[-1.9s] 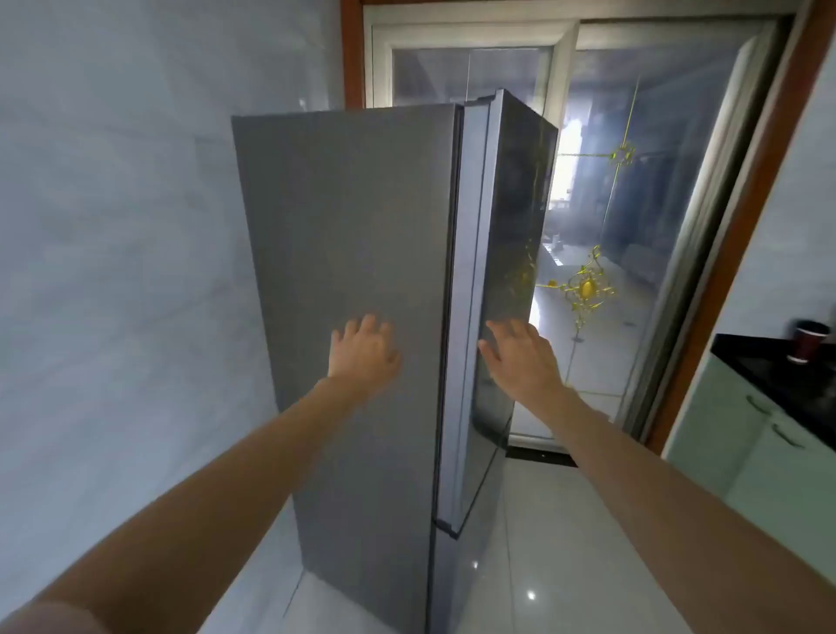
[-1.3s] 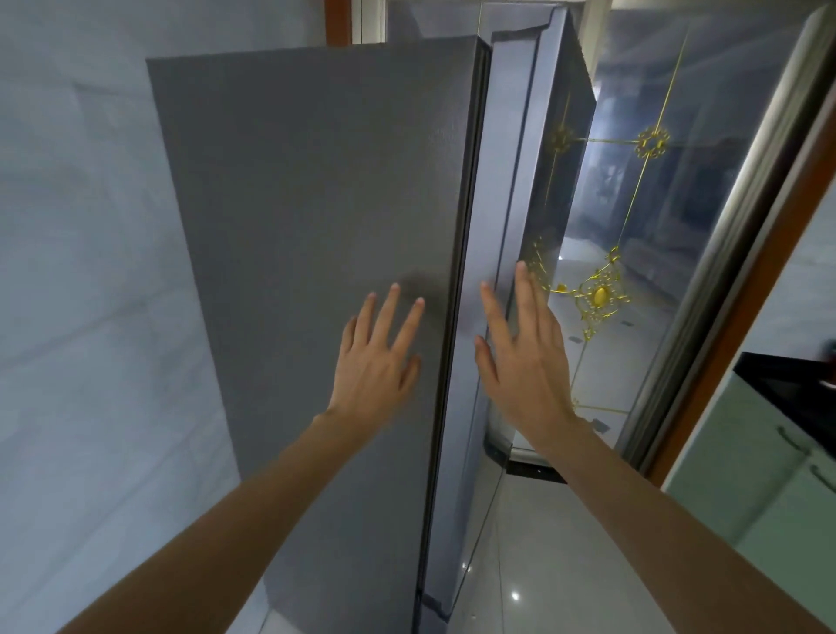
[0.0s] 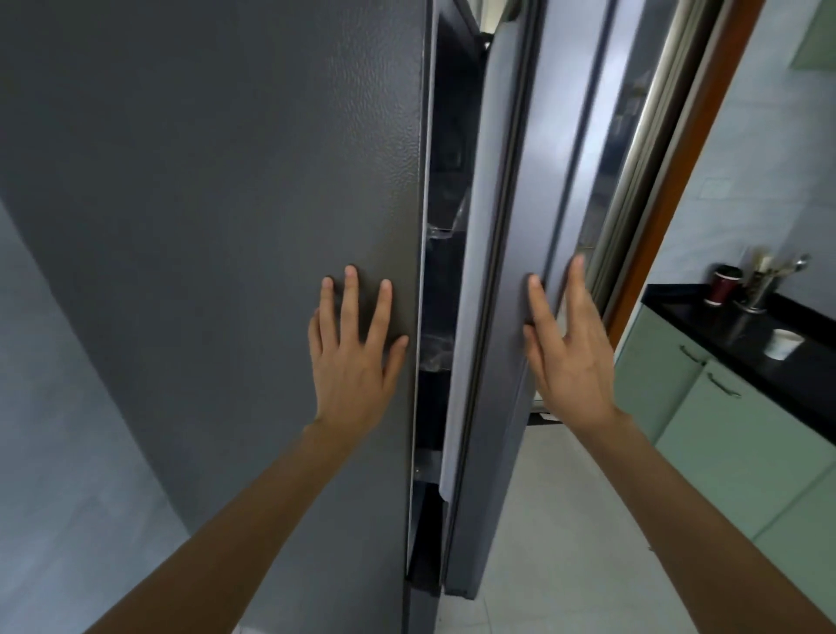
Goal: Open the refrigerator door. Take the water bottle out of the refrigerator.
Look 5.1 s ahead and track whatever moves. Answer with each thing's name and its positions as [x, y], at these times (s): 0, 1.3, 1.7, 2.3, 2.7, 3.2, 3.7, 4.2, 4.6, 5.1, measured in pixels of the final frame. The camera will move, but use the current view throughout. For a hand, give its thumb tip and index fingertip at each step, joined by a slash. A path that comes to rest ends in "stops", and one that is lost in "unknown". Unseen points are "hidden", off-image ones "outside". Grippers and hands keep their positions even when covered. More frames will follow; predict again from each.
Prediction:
gray upper refrigerator door: [522, 281] [655, 289] [654, 271] [617, 236] [605, 232] [616, 247] stops
left hand: [398, 329]/[379, 283] [606, 412]/[612, 366] [655, 404]/[663, 353] [699, 346]/[722, 313] [705, 325]/[715, 293] [670, 330]/[654, 309] [586, 402]/[566, 385] [489, 356]/[471, 337] [411, 293]/[389, 273] [331, 245]/[302, 230]
right hand: [530, 315]/[541, 272] [709, 324]/[763, 279] [734, 315]/[787, 267] [749, 282]/[789, 245] [740, 266]/[761, 233] [740, 297]/[729, 286] [654, 355]/[638, 351] [532, 313]/[522, 303] [445, 250]/[428, 242] [338, 216]/[325, 188]

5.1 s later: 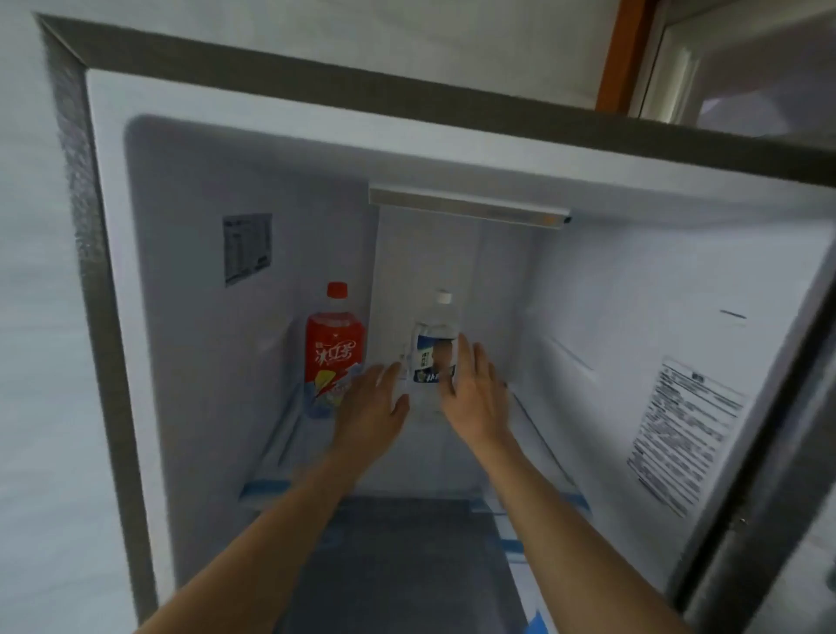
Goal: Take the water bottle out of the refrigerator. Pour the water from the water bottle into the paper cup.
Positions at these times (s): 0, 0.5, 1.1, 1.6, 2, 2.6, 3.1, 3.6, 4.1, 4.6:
clear plastic water bottle: [432, 356] [435, 362] [431, 370] [361, 521] outside hidden hidden hidden hidden hidden
white bottle cap: [444, 298] [442, 296] [433, 294] [352, 409] outside hidden hidden hidden hidden hidden
left hand: [405, 392]/[395, 361] [431, 355]/[421, 326] [422, 370]/[410, 334] [348, 554]/[308, 473] outside unknown
right hand: [445, 369]/[464, 335] [437, 340]/[459, 320] [446, 357]/[460, 326] [386, 506]/[404, 437] outside unknown

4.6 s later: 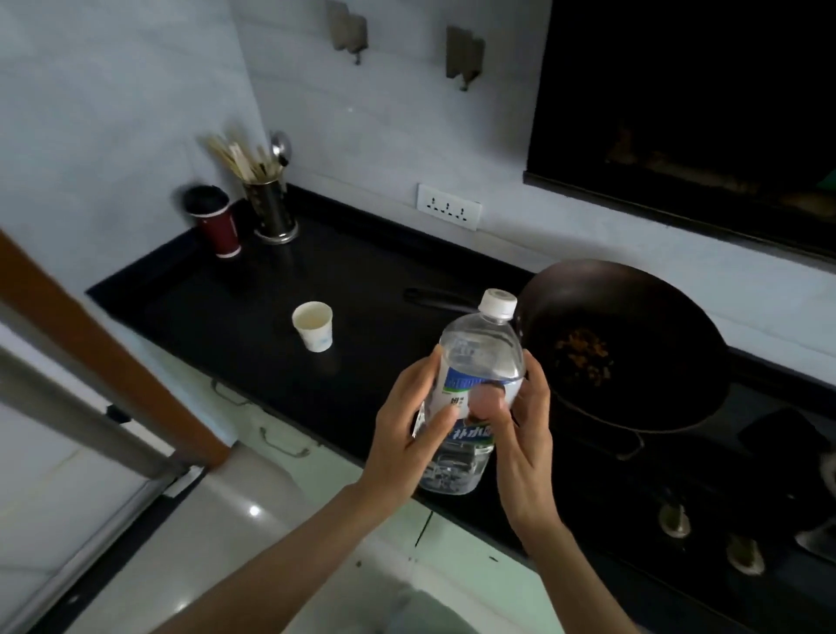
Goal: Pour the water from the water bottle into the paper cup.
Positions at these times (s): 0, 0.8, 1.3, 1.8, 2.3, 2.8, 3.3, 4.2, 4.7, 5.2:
clear plastic water bottle: [472, 397] [297, 310] [296, 331] [321, 338] [320, 349] stops
white bottle cap: [498, 305] [319, 245] [316, 288] [340, 309] [336, 328] [318, 311] [315, 312] [315, 309] [313, 307] [310, 305]
left hand: [453, 397]/[438, 343] [285, 316]/[292, 285] [285, 340]/[295, 300] [310, 352]/[318, 300] [304, 365]/[325, 319] [307, 358]/[331, 318] stops
right hand: [491, 392]/[515, 347] [300, 307]/[328, 278] [297, 337]/[331, 306] [324, 352]/[359, 323] [311, 341]/[354, 324] [314, 316]/[330, 311] [317, 327]/[317, 311] [313, 317]/[323, 309] [311, 309]/[327, 305] [299, 307]/[332, 302]

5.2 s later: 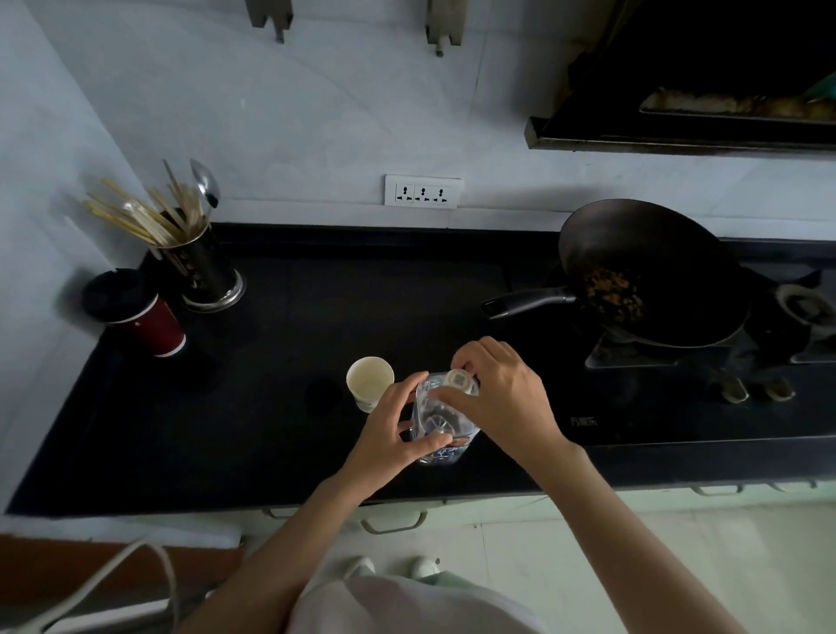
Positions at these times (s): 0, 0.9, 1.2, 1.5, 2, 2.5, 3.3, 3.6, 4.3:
clear plastic water bottle: [443, 418] [445, 419] [447, 418] [448, 419] [450, 418] [451, 417] [451, 406] [448, 406] [420, 427]
white bottle cap: [458, 382] [458, 380] [474, 367] [531, 399] [516, 445] [519, 452] stops
left hand: [450, 433]/[430, 374] [451, 435]/[431, 373] [451, 435]/[430, 375] [450, 438]/[428, 375] [452, 438]/[430, 374] [451, 438]/[429, 374] [447, 425]/[423, 367] [443, 413]/[411, 358] [400, 411]/[379, 378]
right hand: [432, 389]/[456, 363] [428, 383]/[465, 364] [463, 374]/[464, 352] [521, 407]/[526, 390] [513, 452]/[516, 441] [508, 460]/[526, 435] [448, 432]/[467, 378] [450, 424]/[474, 367] [417, 408]/[441, 359]

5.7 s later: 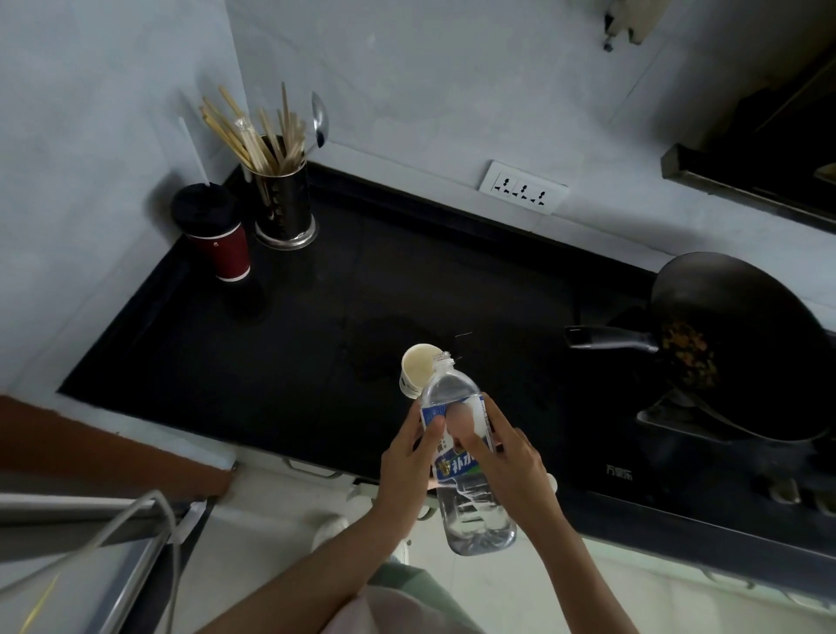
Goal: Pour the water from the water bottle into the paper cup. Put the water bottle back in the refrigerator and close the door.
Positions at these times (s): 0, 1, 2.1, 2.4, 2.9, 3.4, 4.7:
clear plastic water bottle: [462, 454] [469, 456] [466, 464] [467, 455] [521, 436] [524, 452] [530, 458]
left hand: [442, 417]/[441, 396] [446, 422]/[444, 399] [446, 426]/[443, 403] [455, 422]/[447, 388] [506, 448]/[503, 375] [519, 486]/[519, 407] [531, 482]/[520, 407]
right hand: [463, 424]/[474, 392] [468, 428]/[485, 392] [466, 435]/[480, 400] [475, 440]/[493, 392] [520, 457]/[564, 392] [512, 484]/[551, 426] [540, 489]/[552, 471]

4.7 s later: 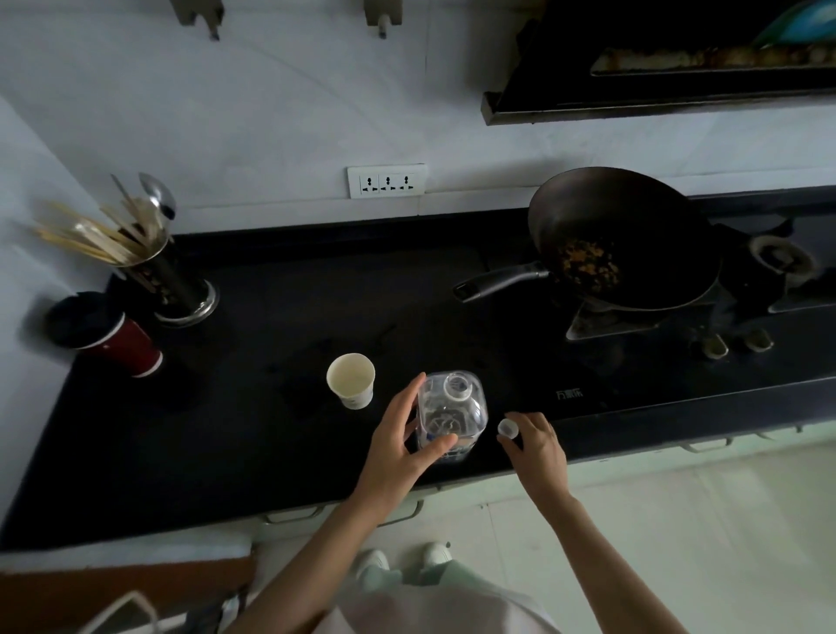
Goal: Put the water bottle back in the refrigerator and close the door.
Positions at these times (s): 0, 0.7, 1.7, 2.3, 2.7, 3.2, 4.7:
white bottle cap: [508, 429] [487, 389] [455, 381] stops
right hand: [500, 439]/[505, 418] [477, 404]/[473, 370] [468, 390]/[439, 373] [443, 405]/[453, 349] [444, 400]/[455, 361] [436, 390]/[458, 369] [460, 396]/[443, 363]

